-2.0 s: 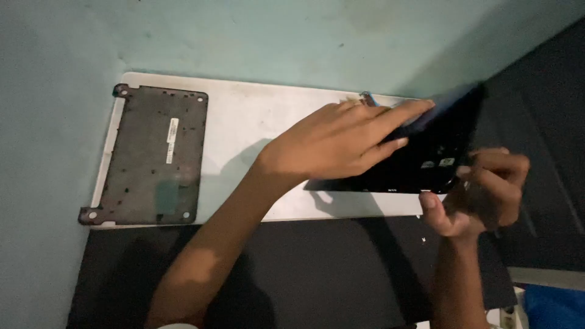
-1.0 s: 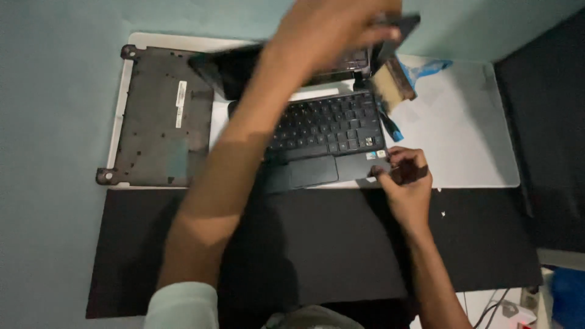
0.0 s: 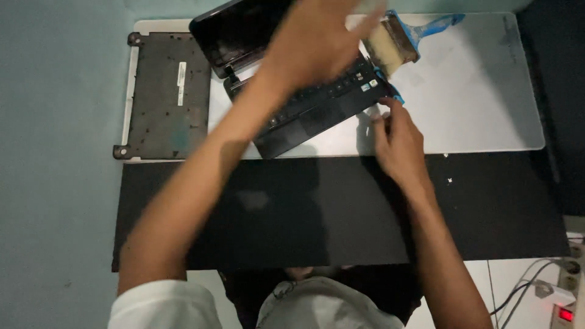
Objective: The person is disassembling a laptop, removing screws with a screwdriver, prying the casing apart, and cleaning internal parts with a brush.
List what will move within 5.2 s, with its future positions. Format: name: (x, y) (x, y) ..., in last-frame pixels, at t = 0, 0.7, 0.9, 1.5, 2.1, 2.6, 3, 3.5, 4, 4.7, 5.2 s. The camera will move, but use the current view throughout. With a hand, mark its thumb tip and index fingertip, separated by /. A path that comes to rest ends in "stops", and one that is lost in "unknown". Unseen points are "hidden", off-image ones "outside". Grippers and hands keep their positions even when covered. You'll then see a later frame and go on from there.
small blue and black laptop: (297, 96) (292, 78) (289, 75) (285, 70) (285, 71) (284, 71) (285, 72) stops
flat metal pry tool: (382, 111) (347, 124) (347, 117) (339, 112) (326, 119) (324, 123) (322, 127) (322, 132) (324, 133) (328, 157) (320, 162)
left hand: (356, 29)/(384, 2) (315, 138)/(312, 69) (316, 130)/(309, 65) (315, 122)/(307, 61) (314, 125)/(308, 62) (314, 126)/(308, 64) (318, 131)/(308, 66) (321, 137)/(310, 67) (320, 140)/(312, 70) (320, 142)/(313, 70) (325, 136)/(312, 67)
right hand: (377, 117)/(379, 103) (347, 127)/(354, 122) (350, 121)/(352, 118) (338, 115)/(340, 110) (327, 123)/(328, 117) (325, 127)/(326, 119) (324, 131)/(324, 124) (322, 136)/(325, 128) (322, 137)/(327, 131) (324, 127)/(322, 139) (319, 125)/(317, 138)

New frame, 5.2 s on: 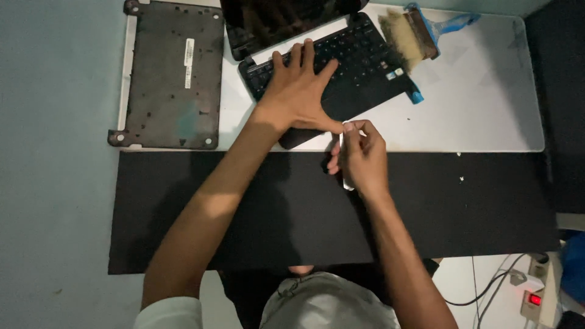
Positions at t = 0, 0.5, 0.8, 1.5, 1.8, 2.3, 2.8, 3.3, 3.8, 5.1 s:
small blue and black laptop: (317, 64) (316, 67) (317, 67) (315, 70) (317, 71) (329, 77) (322, 78) (328, 99) (304, 72) hidden
flat metal pry tool: (345, 160) (339, 162) (313, 175) (301, 184) (297, 186) (334, 195) (348, 198) (396, 186) (403, 139) (389, 146)
left hand: (347, 132)/(336, 58) (348, 130)/(335, 57) (341, 131)/(337, 60) (344, 131)/(339, 61) (348, 127)/(341, 58) (368, 122)/(346, 66) (329, 97)/(286, 64) (366, 170)/(313, 94) (344, 146)/(307, 105) unknown
right hand: (348, 121)/(342, 134) (341, 126)/(335, 136) (315, 148)/(314, 153) (301, 153)/(297, 161) (294, 149)/(288, 166) (329, 164)/(326, 175) (340, 165)/(334, 176) (383, 159)/(373, 165) (389, 119)/(382, 129) (390, 131)/(389, 145)

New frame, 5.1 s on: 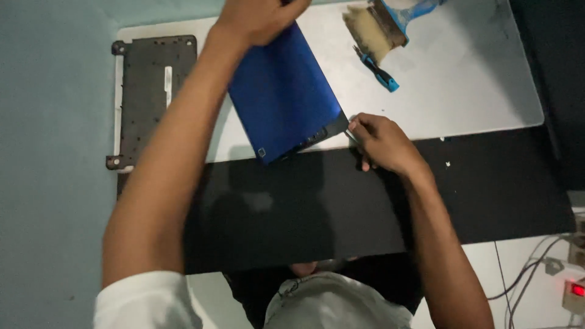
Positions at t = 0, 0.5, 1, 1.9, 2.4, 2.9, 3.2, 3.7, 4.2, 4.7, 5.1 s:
small blue and black laptop: hidden hidden (269, 77) (285, 76) (285, 77) (285, 77) (286, 78) (282, 79) (285, 81) (289, 81) (291, 88)
flat metal pry tool: (354, 139) (345, 128) (343, 123) (363, 109) (359, 109) (366, 123) (371, 132) (367, 139) (354, 125) hidden hidden
right hand: (352, 124)/(354, 138) (348, 116)/(341, 127) (349, 112)/(349, 125) (365, 95)/(368, 107) (361, 101)/(360, 115) (357, 100)/(356, 113) (355, 107)/(365, 123) (354, 109)/(354, 125) (353, 112)/(359, 128) (380, 97)/(373, 109) (350, 85)/(359, 99)

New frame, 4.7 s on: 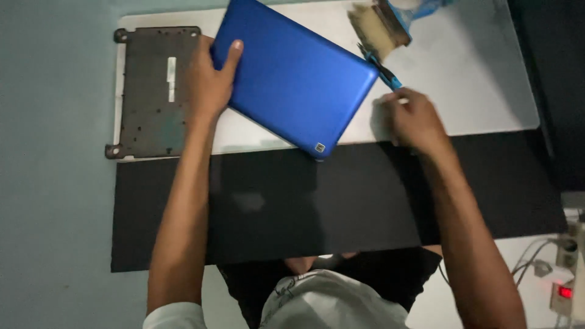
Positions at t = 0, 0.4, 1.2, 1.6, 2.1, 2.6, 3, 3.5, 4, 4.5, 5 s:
small blue and black laptop: (294, 78) (296, 85) (292, 86) (316, 72) (315, 51) (308, 43) (307, 36) (306, 30) (306, 27) (307, 31) (290, 20)
left hand: (237, 43)/(222, 48) (249, 46)/(229, 39) (189, 69)/(212, 67) (249, 77)/(266, 95) (242, 39)/(247, 70) outside outside outside outside outside outside
right hand: (385, 97)/(377, 108) (356, 83)/(364, 98) (366, 90)/(366, 70) (377, 58)/(385, 27) outside outside outside outside outside outside (377, 78)/(388, 51)

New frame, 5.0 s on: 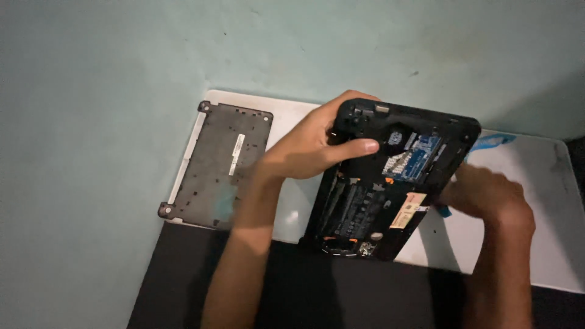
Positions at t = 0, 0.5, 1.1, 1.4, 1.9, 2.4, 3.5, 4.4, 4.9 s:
small blue and black laptop: (384, 181) (385, 183) (390, 203) (393, 204) (394, 211) (390, 215) (371, 193) (346, 208) (343, 211)
blue and black screwdriver: (442, 207) (550, 132) (442, 163) (452, 156) (459, 158) (497, 167) (429, 141) (352, 114) hidden
left hand: (375, 144)/(383, 113) (380, 146)/(385, 113) (408, 163)/(404, 125) (411, 162)/(404, 124) (415, 167)/(403, 130) (419, 172)/(411, 131) (395, 133)/(379, 101) (366, 159)/(333, 131) (352, 152)/(333, 127)
right hand: (434, 207)/(448, 181) (556, 156)/(538, 157) (444, 168)/(443, 152) (451, 174)/(453, 142) (453, 157)/(490, 171) (467, 154)/(525, 135) (415, 140)/(442, 121) (344, 116)/(345, 95) (341, 117)/(334, 96)

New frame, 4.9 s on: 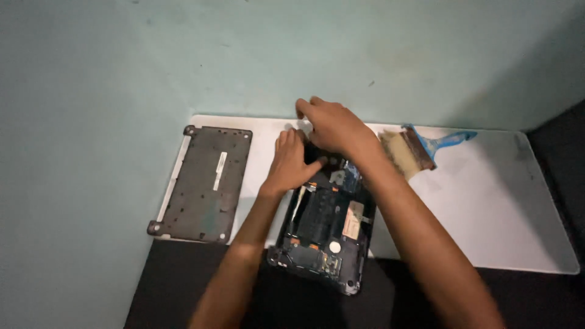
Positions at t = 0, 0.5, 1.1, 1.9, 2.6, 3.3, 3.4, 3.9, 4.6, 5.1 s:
left hand: (326, 163)/(307, 142) (324, 163)/(306, 145) (323, 160)/(307, 148) (295, 143)/(304, 141) (303, 148)/(305, 143) (308, 150)/(307, 145) (309, 150)/(307, 145) (306, 152)/(306, 145) (299, 142)/(306, 146) (307, 148)/(309, 142)
right hand: (310, 132)/(302, 114) (311, 132)/(303, 115) (311, 122)/(314, 113) (311, 133)/(308, 114) (309, 136)/(308, 118) (311, 136)/(308, 118) (310, 141)/(306, 122) (306, 135)/(306, 114) stops

